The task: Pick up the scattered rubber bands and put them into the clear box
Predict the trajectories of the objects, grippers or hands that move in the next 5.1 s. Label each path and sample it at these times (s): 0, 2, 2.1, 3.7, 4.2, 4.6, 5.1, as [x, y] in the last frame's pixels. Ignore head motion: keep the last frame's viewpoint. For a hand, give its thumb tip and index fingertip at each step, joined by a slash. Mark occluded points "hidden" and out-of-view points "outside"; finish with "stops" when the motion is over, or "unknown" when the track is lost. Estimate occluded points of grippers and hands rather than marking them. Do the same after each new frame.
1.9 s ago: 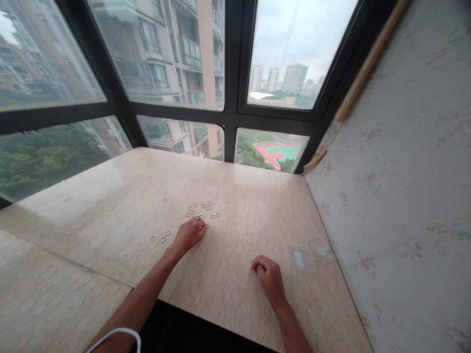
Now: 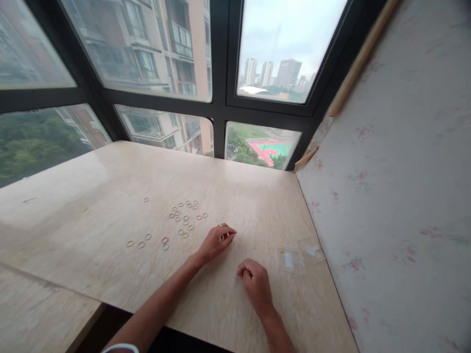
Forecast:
yellow rubber band: [191, 227] [190, 229] [191, 228] [223, 224] [215, 236] [216, 244] [259, 259]
left hand: [233, 235]/[237, 236] [231, 251]/[230, 253] [232, 251]/[232, 253] [230, 239]/[230, 241] unknown
right hand: [248, 273]/[240, 278] [190, 225]/[190, 226] [191, 225]/[191, 226] [220, 214]/[221, 219] [209, 230]/[211, 237] [210, 241]/[211, 247] [254, 254]/[256, 260]

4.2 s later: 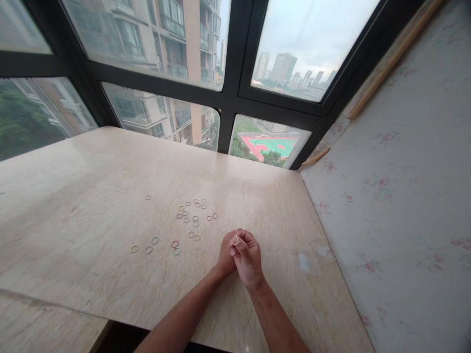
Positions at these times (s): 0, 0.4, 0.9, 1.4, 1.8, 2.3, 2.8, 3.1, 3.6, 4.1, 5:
yellow rubber band: [235, 240] [237, 249] [280, 263] [301, 255] [296, 253] stops
right hand: [235, 237]/[236, 244] [237, 248]/[237, 254] [282, 260]/[281, 266] [305, 253]/[305, 258] [309, 253]/[305, 255] [320, 276]/[317, 274] [318, 293]/[315, 292] [303, 299]/[299, 296] [294, 295]/[291, 293] [292, 295]/[289, 293] [296, 299]/[290, 296]

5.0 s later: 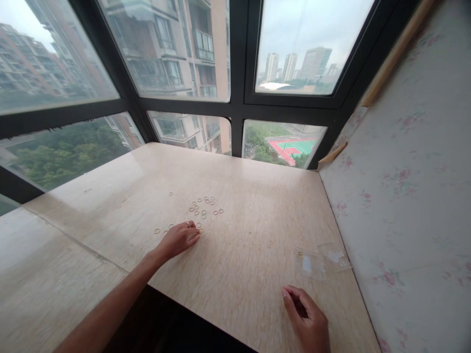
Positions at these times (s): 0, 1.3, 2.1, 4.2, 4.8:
yellow rubber band: [200, 230] [197, 235] [260, 242] hidden hidden
left hand: [198, 234]/[200, 236] [193, 235]/[194, 237] [259, 239]/[255, 240] unknown
right hand: [284, 294]/[282, 293] [285, 294]/[283, 293] [287, 291]/[281, 291] [164, 222]/[163, 222] [194, 203]/[194, 204]

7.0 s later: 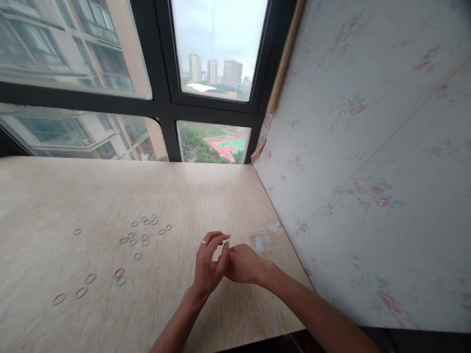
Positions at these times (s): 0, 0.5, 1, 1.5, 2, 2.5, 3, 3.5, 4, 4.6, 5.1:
yellow rubber band: [60, 298] [60, 298] [60, 298] [60, 298] [60, 298] [60, 298] [61, 299] [62, 300] [72, 295] [222, 249] [257, 234]
left hand: [227, 246]/[231, 239] [246, 308]/[260, 301] [241, 338]/[246, 338] outside/[266, 350] outside unknown
right hand: [224, 265]/[222, 264] [230, 288]/[221, 274] [201, 285]/[203, 289] [203, 278]/[205, 284] [207, 284]/[206, 288] [209, 280]/[208, 281] [211, 278]/[213, 276] [216, 271]/[217, 269] [213, 275]/[213, 275] [216, 280]/[209, 281] [215, 280]/[214, 284]

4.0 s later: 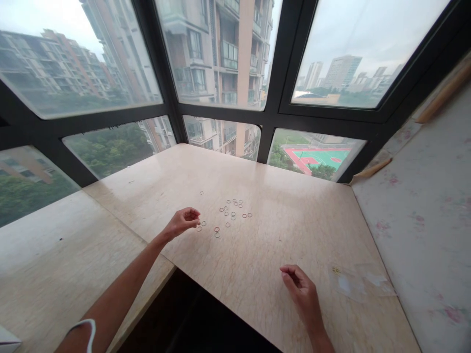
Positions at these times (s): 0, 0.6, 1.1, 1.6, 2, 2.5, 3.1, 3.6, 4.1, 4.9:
yellow rubber band: [199, 225] [299, 254] [342, 265] hidden hidden hidden hidden hidden hidden hidden
red rubber band: [244, 215] [244, 215] [244, 215] [244, 215] [244, 215] [244, 215] [244, 215] [245, 217] [283, 224] [355, 274]
left hand: [201, 222]/[199, 217] [307, 251]/[299, 238] [344, 263]/[350, 263] outside outside [267, 289]/[267, 294] [250, 258]/[256, 259] [250, 258]/[256, 259] [252, 253]/[256, 256] [254, 248]/[255, 249]
right hand: [284, 272]/[281, 272] [285, 278]/[279, 274] [283, 278]/[282, 280] [279, 275]/[273, 273] [280, 275]/[274, 274] [276, 267]/[271, 267] [246, 216]/[245, 215] [245, 219]/[244, 219] [282, 223]/[284, 226] [358, 273]/[354, 275]

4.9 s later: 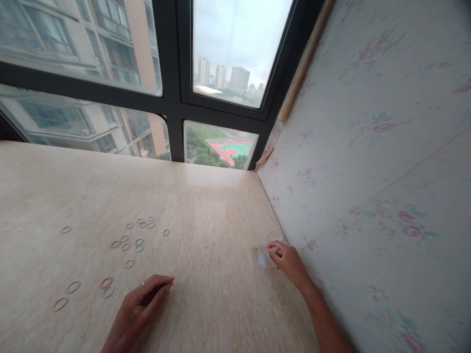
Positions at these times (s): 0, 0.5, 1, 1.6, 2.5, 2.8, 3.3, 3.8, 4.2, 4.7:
red rubber band: [107, 282] [107, 282] [107, 282] [100, 281] [242, 251] [272, 249] [271, 251] hidden hidden hidden
left hand: [171, 287]/[174, 284] [160, 288]/[164, 287] [98, 284]/[102, 284] [96, 281]/[90, 288] [243, 250]/[239, 254] [270, 248]/[269, 250] [253, 242]/[254, 242] [208, 248]/[210, 251] [208, 256]/[213, 256] [204, 259]/[211, 257]
right hand: [270, 249]/[268, 250] [264, 284]/[260, 279] [264, 287]/[260, 281] [264, 286]/[261, 279] [266, 282]/[259, 280] [266, 281]/[258, 279] [265, 283]/[257, 281] [262, 282]/[257, 278] [202, 255]/[199, 251] [165, 235]/[165, 236]

